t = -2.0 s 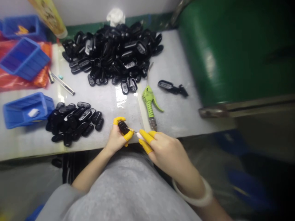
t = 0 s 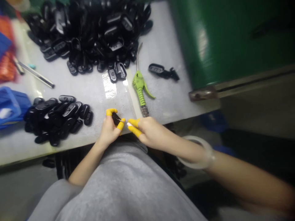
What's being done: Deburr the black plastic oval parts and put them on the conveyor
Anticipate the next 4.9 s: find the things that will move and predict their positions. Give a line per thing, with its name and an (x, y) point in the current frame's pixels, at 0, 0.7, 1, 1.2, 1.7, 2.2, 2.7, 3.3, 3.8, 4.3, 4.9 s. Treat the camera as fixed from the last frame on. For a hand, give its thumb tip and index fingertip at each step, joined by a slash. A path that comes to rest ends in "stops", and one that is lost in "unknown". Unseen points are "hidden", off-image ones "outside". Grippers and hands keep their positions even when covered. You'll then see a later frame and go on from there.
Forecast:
white-handled deburring tool: (130, 125) (129, 124) (129, 126) (130, 127) (159, 99) (172, 72) (156, 79) (139, 114) (132, 121) (134, 121) (130, 121)
black plastic oval part: (156, 69) (156, 69) (156, 69) (156, 69) (156, 69) (156, 69) (144, 78) (116, 114) stops
left hand: (125, 120)/(117, 113) (123, 119)/(117, 112) (124, 120)/(117, 113) (124, 119)/(115, 112) (114, 119)/(107, 106) (82, 115)/(76, 104) (127, 122)/(123, 106) (124, 115)/(116, 111) (127, 117)/(118, 108) unknown
right hand: (131, 127)/(133, 132) (133, 129)/(133, 129) (129, 129)/(129, 132) (128, 128)/(123, 131) (150, 103)/(151, 100) (167, 73)/(167, 70) (144, 85)/(145, 82) (138, 116)/(135, 111) (136, 122)/(139, 125) (136, 123)/(141, 126) (138, 126)/(136, 127)

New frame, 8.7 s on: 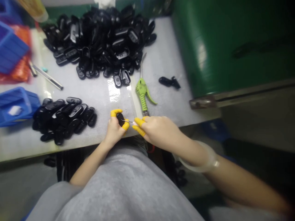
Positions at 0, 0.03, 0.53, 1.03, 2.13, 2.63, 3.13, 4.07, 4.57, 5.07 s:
white-handled deburring tool: (135, 123) (135, 123) (136, 123) (135, 124) hidden hidden hidden (129, 136) (242, 119) (277, 75)
black plastic oval part: (120, 119) (120, 119) (121, 119) (122, 120) (128, 169) (112, 142) (106, 135) (110, 130) (209, 114) hidden
left hand: (127, 121)/(122, 113) (127, 121)/(122, 113) (128, 121)/(123, 113) (127, 122)/(123, 114) (147, 204)/(140, 138) (129, 160)/(116, 120) (120, 149)/(109, 117) (120, 130)/(112, 123) (141, 128)/(134, 100) (149, 121)/(147, 103)
right hand: (137, 126)/(141, 126) (138, 126)/(141, 127) (142, 124)/(142, 127) (138, 125)/(141, 127) (134, 130)/(137, 137) (126, 130)/(130, 135) (125, 129)/(131, 135) (131, 140)/(127, 135) (245, 106)/(247, 112) (259, 68)/(266, 64)

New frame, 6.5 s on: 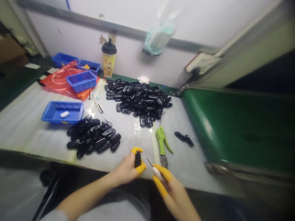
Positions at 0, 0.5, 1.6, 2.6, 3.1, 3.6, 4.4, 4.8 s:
white-handled deburring tool: (156, 172) (155, 174) (154, 171) (154, 171) (153, 171) (150, 172) (153, 165) (158, 169)
right hand: (157, 176)/(152, 166) (160, 181)/(157, 182) (164, 181)/(154, 181) (163, 179)/(155, 182) (159, 178)/(149, 174) (154, 179)/(148, 178) (155, 166)/(149, 165) (163, 174)/(155, 170)

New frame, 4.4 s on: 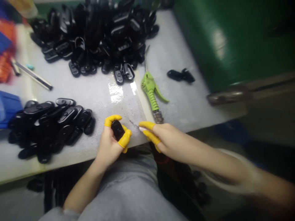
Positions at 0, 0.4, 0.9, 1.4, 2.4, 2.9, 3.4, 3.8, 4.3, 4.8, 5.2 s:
white-handled deburring tool: (142, 129) (146, 137) (144, 137) (142, 136) hidden hidden hidden (132, 129) (134, 142) (136, 144) (137, 145)
black plastic oval part: (118, 130) (119, 130) (119, 130) (120, 130) (101, 142) (36, 147) hidden hidden hidden hidden hidden
left hand: (132, 130)/(121, 119) (132, 133)/(123, 120) (132, 132)/(124, 120) (131, 132)/(125, 120) (106, 146)/(101, 131) (38, 146)/(33, 138) (67, 155)/(59, 143) (124, 139)/(119, 120) (126, 137)/(118, 126) (125, 136)/(119, 122) (126, 135)/(120, 124)
right hand: (144, 131)/(138, 131) (153, 143)/(143, 139) (153, 143)/(146, 145) (151, 143)/(141, 143) unknown

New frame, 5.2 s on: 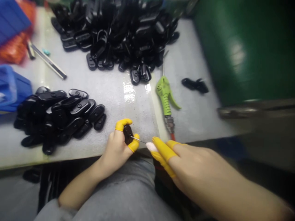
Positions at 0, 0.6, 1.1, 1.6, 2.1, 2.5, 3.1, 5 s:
white-handled deburring tool: (151, 147) (152, 146) (147, 144) (147, 143) (145, 143) (145, 143) (152, 130) (204, 84)
black plastic oval part: (128, 134) (129, 134) (127, 133) (127, 133) (127, 133) (126, 133) (124, 131) (56, 143)
left hand: (137, 135)/(131, 123) (137, 135)/(131, 125) (136, 135)/(129, 124) (135, 135)/(129, 124) (136, 135)/(129, 124) (135, 135)/(128, 123) (138, 133)/(126, 122) (75, 135)/(55, 122)
right hand: (167, 150)/(156, 149) (155, 154)/(159, 163) (158, 150)/(156, 156) (158, 147)/(153, 149) (151, 151)/(152, 154) (149, 150)/(150, 154) (153, 134)/(152, 131) (201, 87)/(204, 85)

